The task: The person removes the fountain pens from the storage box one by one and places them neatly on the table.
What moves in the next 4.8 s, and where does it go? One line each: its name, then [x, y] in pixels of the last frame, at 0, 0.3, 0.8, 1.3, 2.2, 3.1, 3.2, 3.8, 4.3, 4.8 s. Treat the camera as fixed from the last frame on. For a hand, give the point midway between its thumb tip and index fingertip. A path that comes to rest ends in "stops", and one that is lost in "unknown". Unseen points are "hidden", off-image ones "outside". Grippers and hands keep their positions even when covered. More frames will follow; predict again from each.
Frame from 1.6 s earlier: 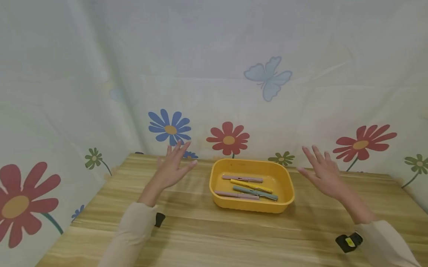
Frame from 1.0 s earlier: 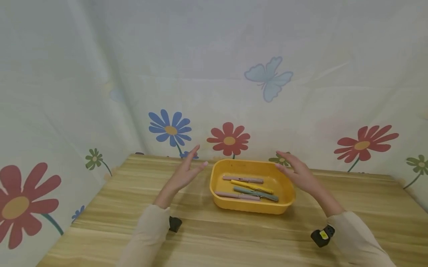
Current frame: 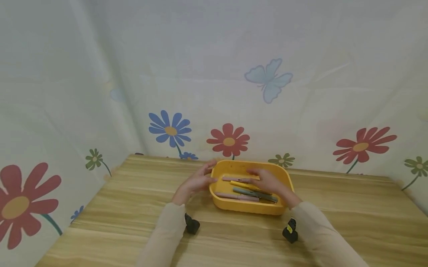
pink fountain pen: [241, 180] [241, 180] [241, 180] [242, 181] [257, 173] [299, 170] [302, 170] [316, 176] [319, 183] [317, 185]
right hand: [242, 174] [242, 176] [242, 180] [244, 182] [262, 173] [301, 171] [304, 171] [319, 179] [319, 185] [316, 187]

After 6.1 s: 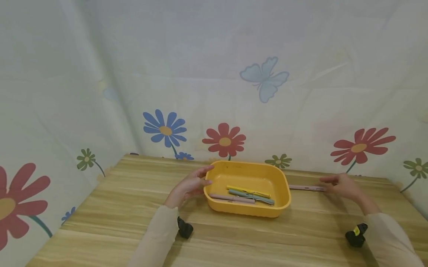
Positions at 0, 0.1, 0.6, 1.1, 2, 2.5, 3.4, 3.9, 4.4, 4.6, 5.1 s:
yellow fountain pen: [248, 191] [248, 191] [248, 191] [248, 191] [248, 191] [248, 191] [248, 190] [248, 190] [249, 185] [249, 184] [256, 182]
right hand: [314, 183] [315, 181] [306, 174] [285, 177] [253, 180] [247, 184] [246, 189] [247, 189] [249, 185] [250, 184] [258, 181]

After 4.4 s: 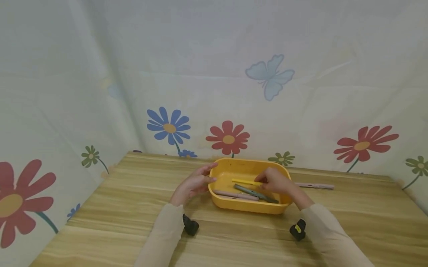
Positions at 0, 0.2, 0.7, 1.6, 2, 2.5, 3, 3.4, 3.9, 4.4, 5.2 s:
yellow fountain pen: [253, 182] [253, 181] [260, 179] [290, 177] [302, 176] [317, 180] [318, 185] [316, 189] [316, 192] stops
right hand: [253, 183] [253, 182] [262, 179] [290, 178] [301, 177] [315, 180] [317, 187] [313, 189] [312, 192] stops

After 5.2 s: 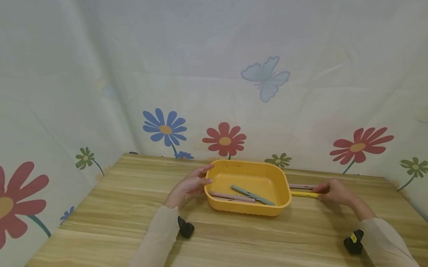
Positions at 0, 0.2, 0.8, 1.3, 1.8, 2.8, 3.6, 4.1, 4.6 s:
right hand: [308, 194] [310, 193] [305, 185] [297, 181] [279, 179] [253, 189] [251, 195] [253, 197] [252, 193]

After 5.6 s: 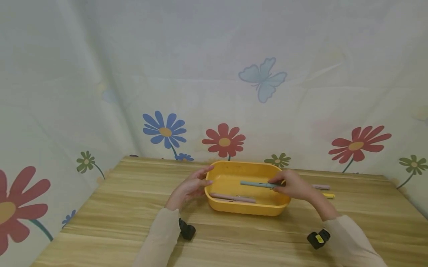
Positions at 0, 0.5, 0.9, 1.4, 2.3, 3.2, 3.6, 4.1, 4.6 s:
teal fountain pen: [264, 185] [275, 183] [287, 184] [304, 186] [319, 196] [315, 201] stops
right hand: [265, 185] [276, 184] [287, 185] [306, 187] [320, 198] [317, 203] stops

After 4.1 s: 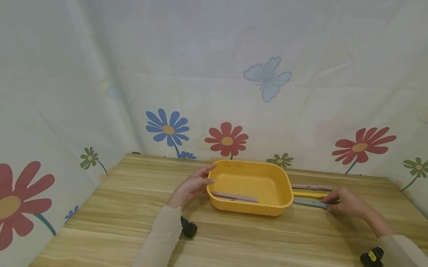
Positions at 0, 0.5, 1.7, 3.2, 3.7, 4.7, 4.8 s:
right hand: [317, 204] [317, 205] [300, 184] [249, 186] [240, 191] stops

